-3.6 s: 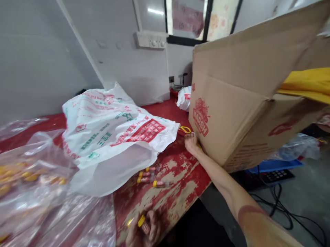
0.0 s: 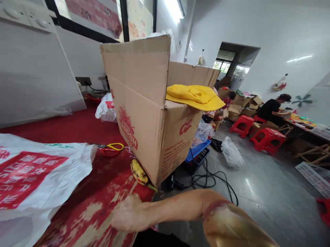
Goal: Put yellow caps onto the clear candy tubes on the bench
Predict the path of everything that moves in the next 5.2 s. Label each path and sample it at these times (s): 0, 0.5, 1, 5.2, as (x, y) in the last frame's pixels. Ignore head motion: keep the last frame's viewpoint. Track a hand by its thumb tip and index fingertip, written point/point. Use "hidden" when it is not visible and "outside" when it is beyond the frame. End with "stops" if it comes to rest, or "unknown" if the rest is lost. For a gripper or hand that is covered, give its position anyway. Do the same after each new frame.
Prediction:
right hand: (121, 222)/(126, 226) outside outside outside

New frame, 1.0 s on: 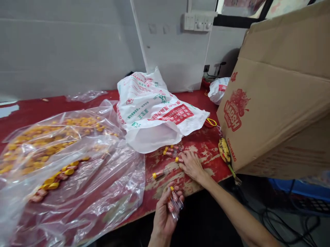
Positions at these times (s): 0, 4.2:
bunch of yellow-capped candy tubes: (175, 204) (175, 216)
yellow-capped candy tube: (159, 175) (173, 194)
left hand: (171, 189)/(171, 182) (170, 199)/(173, 196)
right hand: (181, 162)/(181, 157) (178, 193)/(174, 196)

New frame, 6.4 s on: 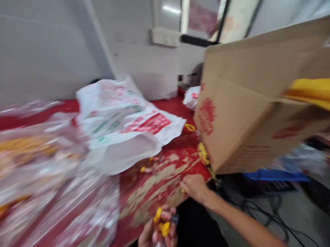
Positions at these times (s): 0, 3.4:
yellow-capped candy tube: (147, 170) (173, 191)
left hand: (156, 221)/(163, 210) (160, 202)/(162, 197)
right hand: (181, 185)/(184, 194) (174, 189)/(172, 191)

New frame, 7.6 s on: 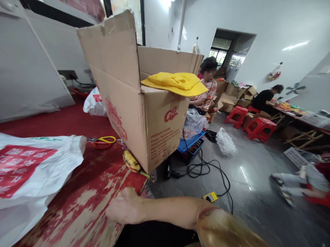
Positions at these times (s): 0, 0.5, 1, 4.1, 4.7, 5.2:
right hand: (117, 212)/(122, 218) outside/(102, 244) outside outside outside outside

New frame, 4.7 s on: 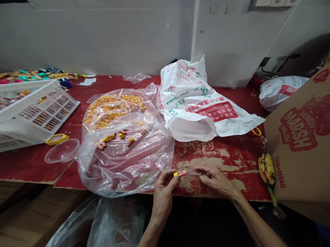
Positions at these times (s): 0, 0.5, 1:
yellow cap with pink candy stick: (180, 174) (187, 177) (191, 152)
clear plastic tube: (195, 173) (193, 180) (195, 154)
left hand: (178, 176)/(175, 171) (185, 180)/(187, 172) (128, 143)/(132, 141)
right hand: (202, 176)/(192, 170) (192, 183)/(186, 177) (195, 155)/(193, 150)

